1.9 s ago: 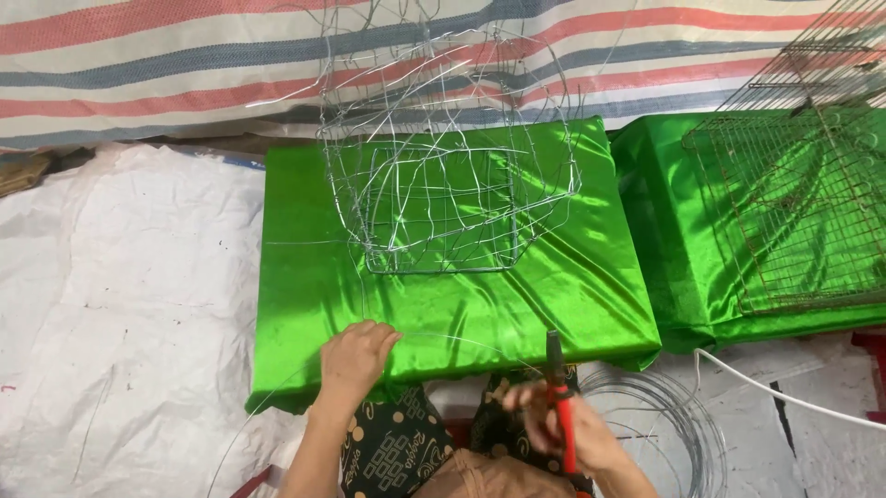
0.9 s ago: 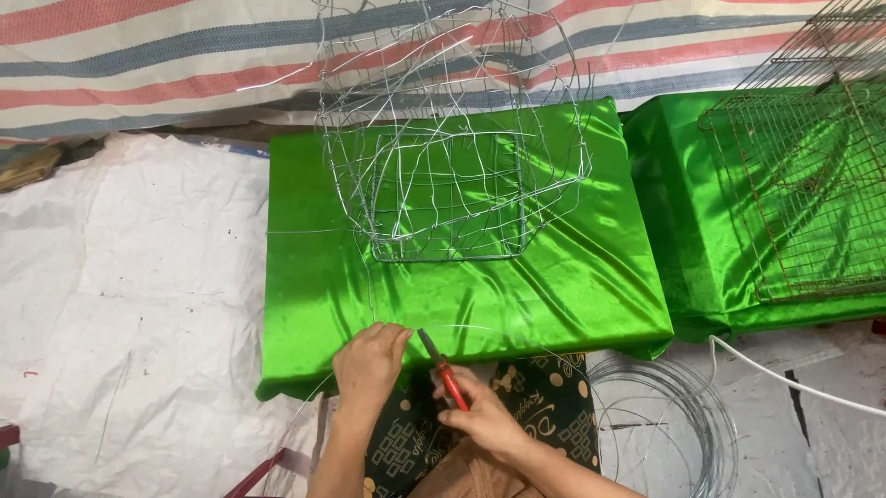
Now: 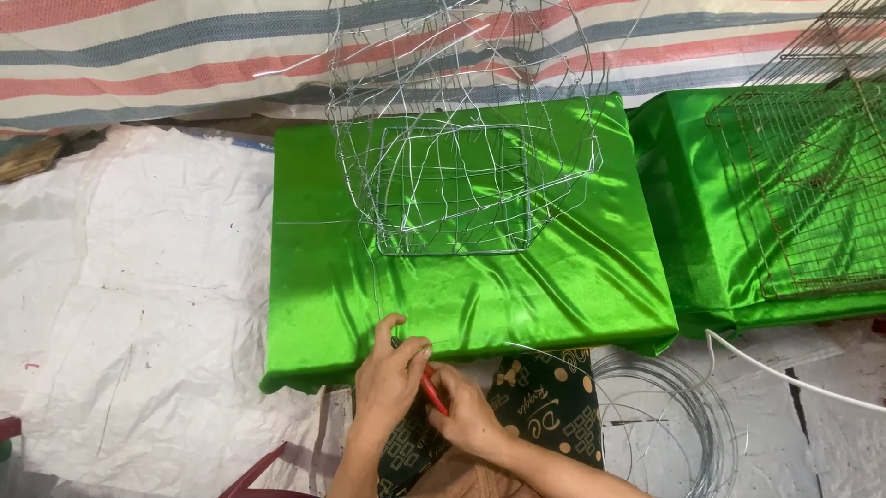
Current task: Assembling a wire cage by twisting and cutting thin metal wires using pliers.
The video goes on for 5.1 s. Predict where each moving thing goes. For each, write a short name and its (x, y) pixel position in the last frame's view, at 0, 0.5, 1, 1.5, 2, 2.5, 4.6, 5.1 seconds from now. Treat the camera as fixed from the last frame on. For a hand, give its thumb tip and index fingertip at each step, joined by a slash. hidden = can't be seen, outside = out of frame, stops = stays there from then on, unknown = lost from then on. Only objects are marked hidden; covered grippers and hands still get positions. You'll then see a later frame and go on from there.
red and black pliers: (428, 385) (433, 389) (429, 395) (436, 401) (455, 431) (534, 428) (483, 322) (550, 283)
long thin wire strand: (443, 343) (449, 351) (450, 351) (454, 355) (450, 368) (440, 401) hidden hidden
left hand: (424, 350)/(425, 349) (427, 356)/(424, 361) (419, 363)/(417, 369) (427, 364)/(423, 373) (435, 369)/(434, 373) (392, 404)/(405, 395) unknown
right hand: (432, 410)/(437, 400) (420, 413)/(427, 389) (423, 416)/(428, 400) (448, 431)/(431, 410) (476, 467)/(467, 468) (544, 454)/(541, 461) (506, 379)/(471, 345) (544, 357)/(539, 332)

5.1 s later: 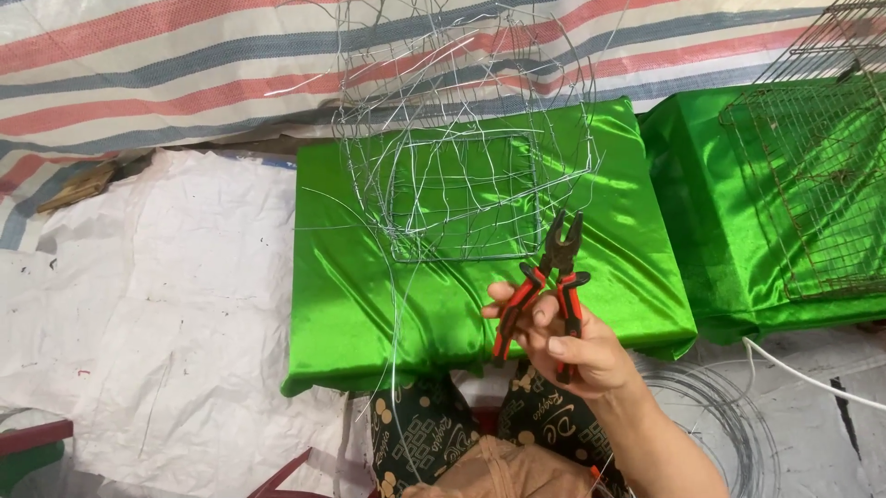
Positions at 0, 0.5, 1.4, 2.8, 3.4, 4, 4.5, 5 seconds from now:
red and black pliers: (551, 277) (515, 348) (423, 421) (445, 421) (451, 426) (452, 426) (491, 440) (481, 441)
long thin wire strand: hidden hidden (310, 320) (591, 432) (551, 380) (578, 348) (537, 362) (488, 352)
right hand: (547, 348)/(541, 324) (520, 401)/(501, 386) (427, 450)/(408, 443) (462, 460)/(428, 429) (451, 430)/(438, 450) (458, 433)/(435, 445) (515, 478)/(485, 468) (506, 485)/(469, 452)

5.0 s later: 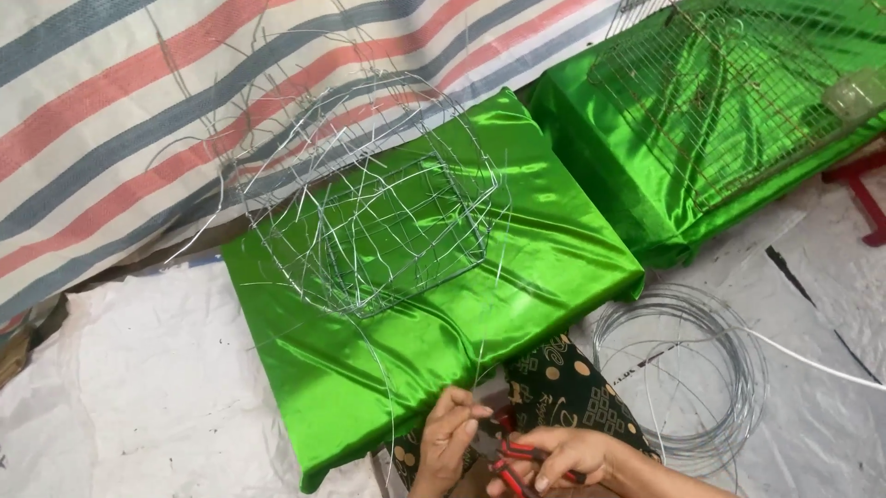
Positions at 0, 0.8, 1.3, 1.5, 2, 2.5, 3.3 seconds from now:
red and black pliers: (504, 455) (550, 246) stops
long thin wire strand: (478, 373) (572, 353) (618, 386) (536, 413) (490, 412) (523, 374) (525, 355)
left hand: (472, 420)/(490, 413) (530, 447)/(539, 444) (518, 453)/(518, 449) (458, 432)/(468, 428) (377, 441)/(382, 430) (436, 410)/(444, 399) (445, 423)/(454, 408)
right hand: (540, 486)/(498, 469) (551, 260)/(550, 259) (518, 405)/(514, 401) (484, 412)/(492, 418) (567, 391)/(564, 411) (592, 359)/(604, 382) (566, 390)/(572, 356)

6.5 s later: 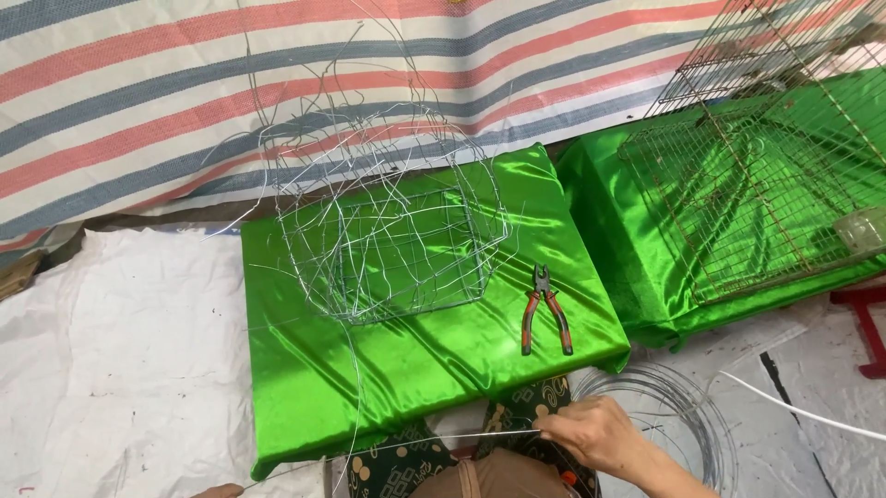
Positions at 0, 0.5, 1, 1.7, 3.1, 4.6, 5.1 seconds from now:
long thin wire strand: (436, 439) (439, 398) (416, 398) (469, 387) (348, 420) (593, 215) (462, 152)
right hand: (538, 430)/(543, 430) (550, 402)/(545, 397) (498, 397)/(489, 400) (560, 426)/(570, 438) (474, 373)/(444, 367) (498, 334)/(500, 343) (467, 324)/(465, 322)

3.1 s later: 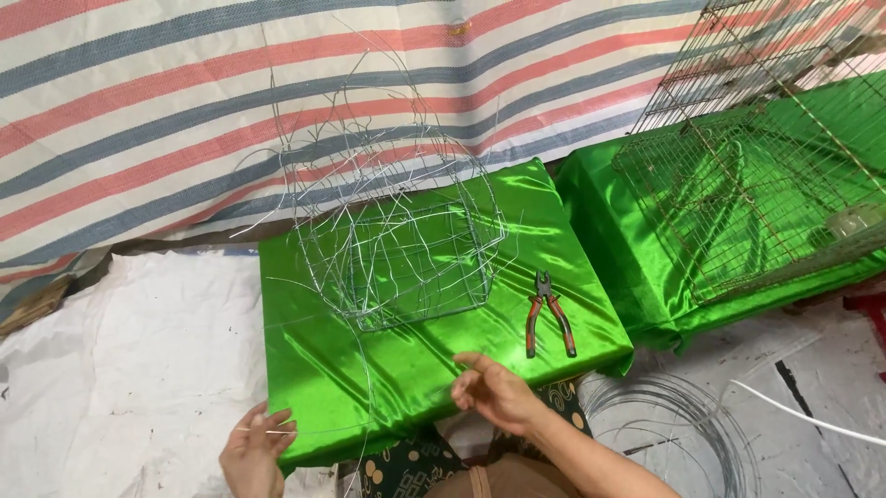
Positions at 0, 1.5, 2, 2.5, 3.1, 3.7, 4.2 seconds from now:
long thin wire strand: (360, 422) (587, 219) (463, 167) (474, 139) (422, 159) (390, 184) (380, 179)
left hand: (258, 418)/(264, 406) (470, 335)/(468, 312) (452, 321)/(460, 316) (454, 322)/(467, 308) (460, 326)/(472, 310) (458, 325)/(469, 321) (449, 320)/(468, 329)
right hand: (479, 371)/(451, 366) (502, 335)/(504, 344) (473, 330)/(471, 328) (474, 323)/(467, 322) (467, 322)/(462, 321) (468, 316)/(469, 316) (469, 323)/(467, 325)

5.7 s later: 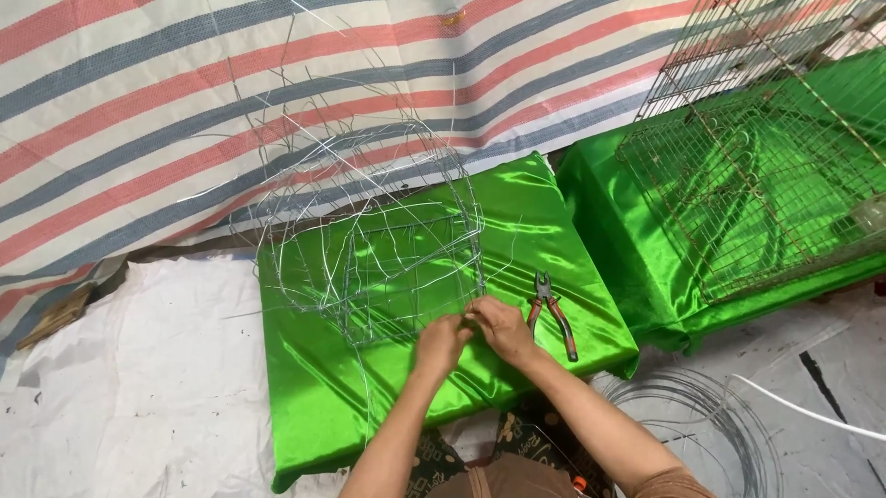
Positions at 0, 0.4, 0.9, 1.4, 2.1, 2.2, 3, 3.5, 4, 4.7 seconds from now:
red and black pliers: (547, 307) (547, 307) (547, 307) (547, 307) (541, 303) (542, 300) (514, 361) (495, 351) stops
unfinished silver wire cage: (374, 235) (384, 237) (384, 220) (386, 218) (380, 208) stops
long thin wire strand: (368, 180) (385, 166) (389, 165) (403, 151) (398, 160) (395, 155) (396, 151) (398, 151) (401, 147) (391, 157)
left hand: (471, 337)/(469, 334) (466, 329)/(467, 330) (468, 326)/(471, 326) (470, 323)/(474, 324) (478, 300)/(479, 313) (477, 299)/(479, 311) (478, 292)/(482, 316) (480, 294)/(480, 315) (479, 292)/(480, 317) (477, 296)/(476, 325)
right hand: (466, 316)/(468, 316) (467, 314)/(471, 315) (469, 308)/(472, 310) (470, 293)/(471, 291) (525, 329)/(548, 323) (531, 327)/(547, 325) (515, 385)/(505, 375) (501, 384)/(476, 360) (499, 381)/(475, 358) (498, 378)/(486, 361)

